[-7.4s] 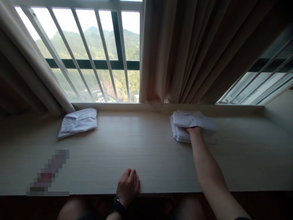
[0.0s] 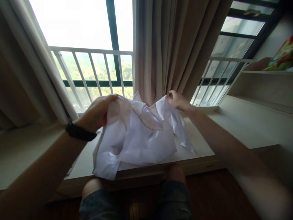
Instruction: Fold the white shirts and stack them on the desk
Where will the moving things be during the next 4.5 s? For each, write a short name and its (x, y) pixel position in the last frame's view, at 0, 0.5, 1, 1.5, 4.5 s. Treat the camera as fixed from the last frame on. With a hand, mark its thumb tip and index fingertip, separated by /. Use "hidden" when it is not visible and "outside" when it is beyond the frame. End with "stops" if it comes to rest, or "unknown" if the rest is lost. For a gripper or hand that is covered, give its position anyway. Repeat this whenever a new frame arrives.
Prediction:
white long-sleeved shirt: (140, 133) (143, 150) (158, 145) (173, 141) (132, 120)
left hand: (119, 96)/(119, 99) (145, 135)/(149, 133) unknown
right hand: (166, 95)/(168, 96) (142, 131)/(142, 131) unknown

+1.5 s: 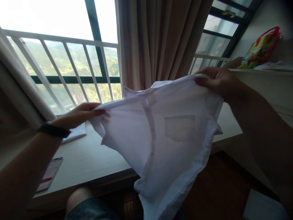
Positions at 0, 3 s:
white long-sleeved shirt: (163, 141) (121, 120)
left hand: (106, 113)/(107, 113) (90, 133)/(92, 133)
right hand: (194, 79)/(192, 80) (153, 120)/(150, 120)

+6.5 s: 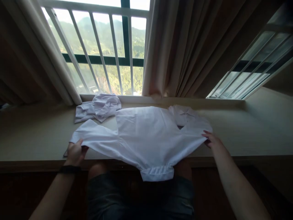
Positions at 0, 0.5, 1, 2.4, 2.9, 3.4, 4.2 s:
white long-sleeved shirt: (146, 139) (148, 142) (148, 140) (148, 137) (148, 142) (147, 139) (144, 129)
right hand: (204, 132)/(206, 129) (196, 148)/(198, 144) (170, 138)/(170, 132) (172, 117)/(172, 115) (174, 128)/(172, 129) (159, 112)/(160, 112) (162, 98)/(162, 98)

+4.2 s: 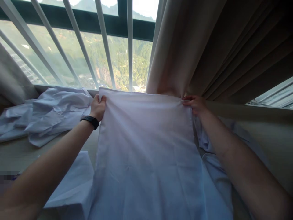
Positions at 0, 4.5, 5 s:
white long-sleeved shirt: (146, 159) (142, 196) hidden
left hand: (105, 97)/(105, 100) outside/(137, 204) outside/(138, 198)

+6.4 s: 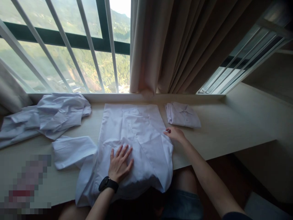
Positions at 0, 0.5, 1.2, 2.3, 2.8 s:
left hand: (132, 159)/(133, 148) (135, 154)/(135, 145) (140, 144)/(137, 139) (129, 112)/(128, 110) (127, 110)/(122, 105)
right hand: (163, 132)/(165, 131) (169, 146)/(169, 143) (164, 145)/(166, 145) (164, 145)/(165, 146) (166, 143)/(164, 140)

